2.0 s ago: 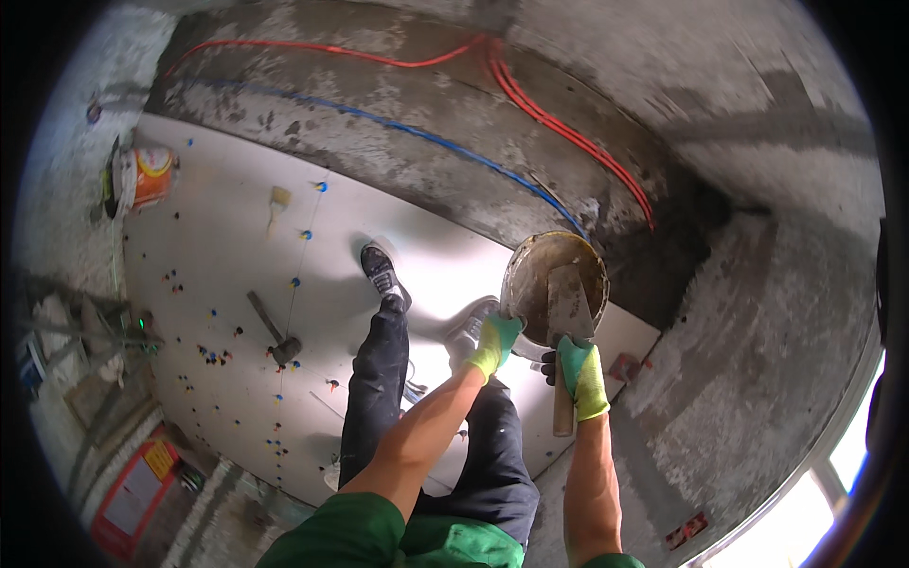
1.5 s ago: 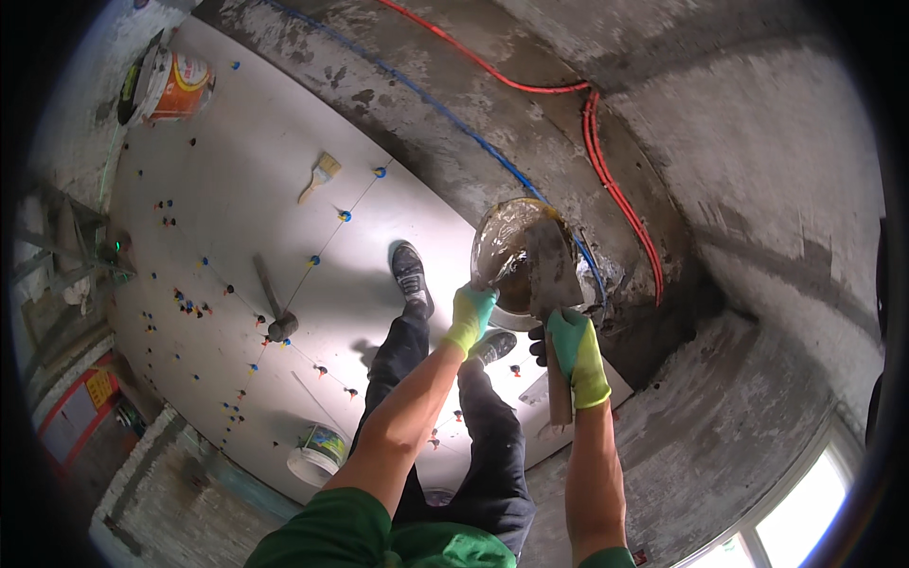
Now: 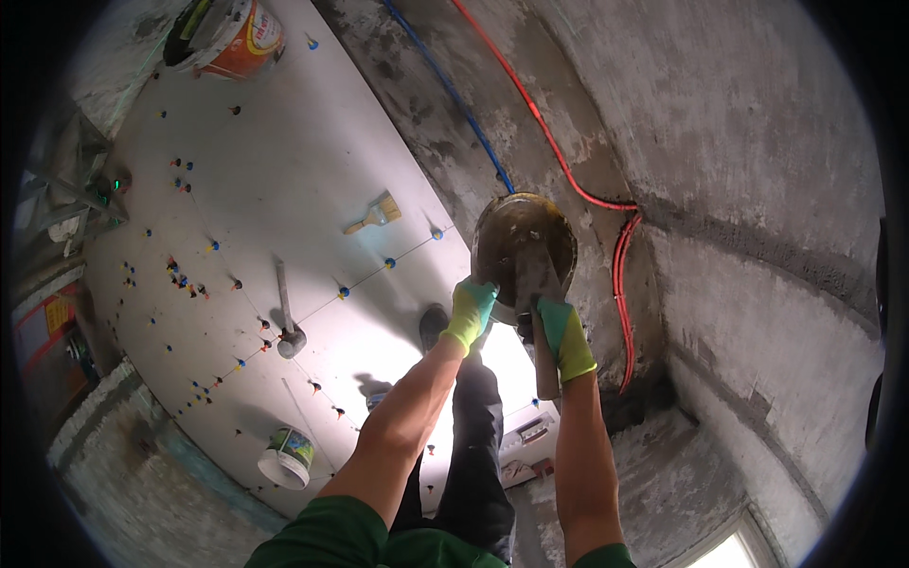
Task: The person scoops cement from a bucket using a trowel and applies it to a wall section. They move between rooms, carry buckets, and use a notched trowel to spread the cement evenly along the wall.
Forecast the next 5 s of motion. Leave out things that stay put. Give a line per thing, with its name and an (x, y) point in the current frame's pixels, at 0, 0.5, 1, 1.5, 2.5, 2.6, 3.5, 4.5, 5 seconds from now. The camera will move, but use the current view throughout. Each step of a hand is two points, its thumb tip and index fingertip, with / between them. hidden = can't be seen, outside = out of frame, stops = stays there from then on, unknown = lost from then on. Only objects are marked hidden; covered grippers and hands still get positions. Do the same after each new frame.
small cement-stained bucket: (523, 256) (511, 215) (494, 181) (480, 155) (514, 159) (516, 161) (576, 193) (306, 352) (205, 469)
wooden-handled trowel: (540, 298) (535, 233) (526, 137) (496, 83) (567, 126) (564, 144) (689, 203) (682, 272) (692, 209)
left hand: (493, 284)/(492, 290) (486, 249)/(483, 253) (481, 215)/(480, 218) (479, 185)/(480, 192) (483, 200)/(482, 205) (485, 201)/(484, 206) (527, 231)/(529, 238) (320, 474)/(300, 440) (270, 539)/(245, 515)
right hand: (539, 299)/(525, 304) (544, 248)/(527, 264) (539, 154)/(521, 172) (510, 98)/(502, 115) (584, 138)/(557, 159) (582, 157)/(557, 177) (712, 261)/(688, 264) (654, 307)/(654, 317) (665, 237)/(668, 246)

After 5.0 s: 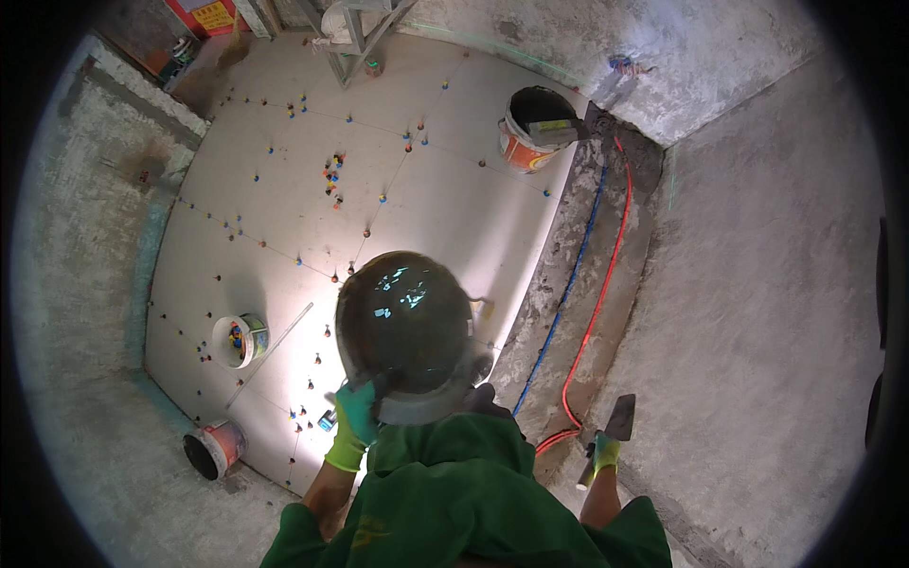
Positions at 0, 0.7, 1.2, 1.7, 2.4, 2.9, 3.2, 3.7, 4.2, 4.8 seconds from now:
small cement-stained bucket: (405, 335) (246, 336) (225, 294) (164, 217) (174, 91) (175, 52) (173, 48) (157, 53) (125, 85) (102, 126)
wooden-handled trowel: (615, 429) (613, 343) (477, 175) (347, 58) (351, 101) (286, 13) (270, 2) (219, 17) (185, 32) (163, 67)
left hand: (389, 394)/(391, 373) (252, 376)/(256, 366) (254, 337)/(246, 331) (171, 233)/(173, 229) (164, 109)/(169, 108) (177, 58)/(175, 58) (175, 54)/(173, 56) (157, 56)/(160, 56) (133, 75)/(132, 77) (107, 116)/(107, 118)
right hand: (596, 431)/(593, 436) (602, 350)/(599, 358) (497, 216)/(496, 222) (356, 63)/(357, 71) (350, 110)/(351, 114) (288, 16)/(289, 19) (270, 4)/(273, 8) (243, 21)/(247, 23) (185, 31)/(187, 31) (166, 64)/(168, 62)

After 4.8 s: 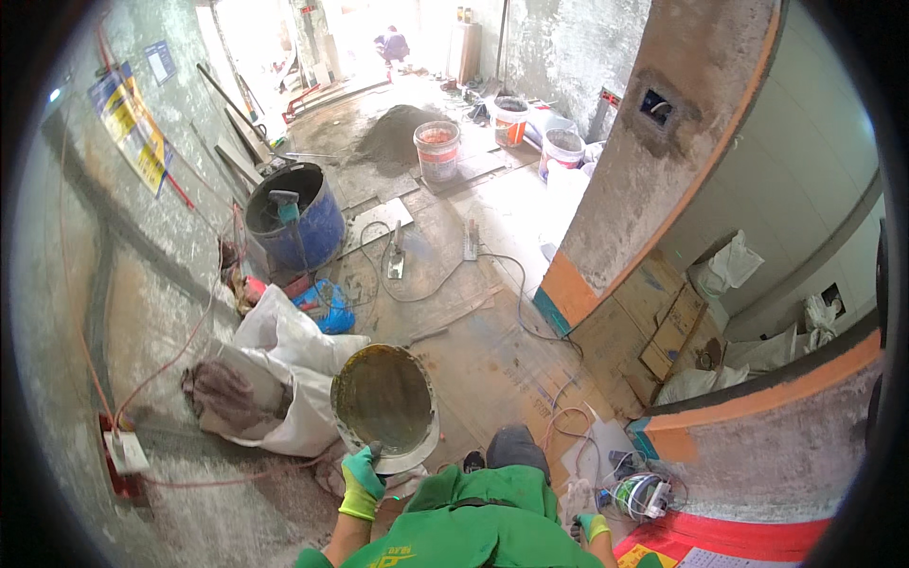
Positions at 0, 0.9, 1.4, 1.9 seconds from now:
small cement-stained bucket: (385, 408) (356, 228) (374, 151) (412, 131)
wooden-handled trowel: (579, 504) (540, 228) (528, 292) (525, 215)
left hand: (377, 446)/(382, 440) (352, 251)/(359, 252) (363, 161)/(365, 162) (398, 134)/(399, 138)
right hand: (573, 517)/(567, 524) (542, 240)/(542, 247) (519, 297)/(517, 304) (524, 208)/(524, 207)

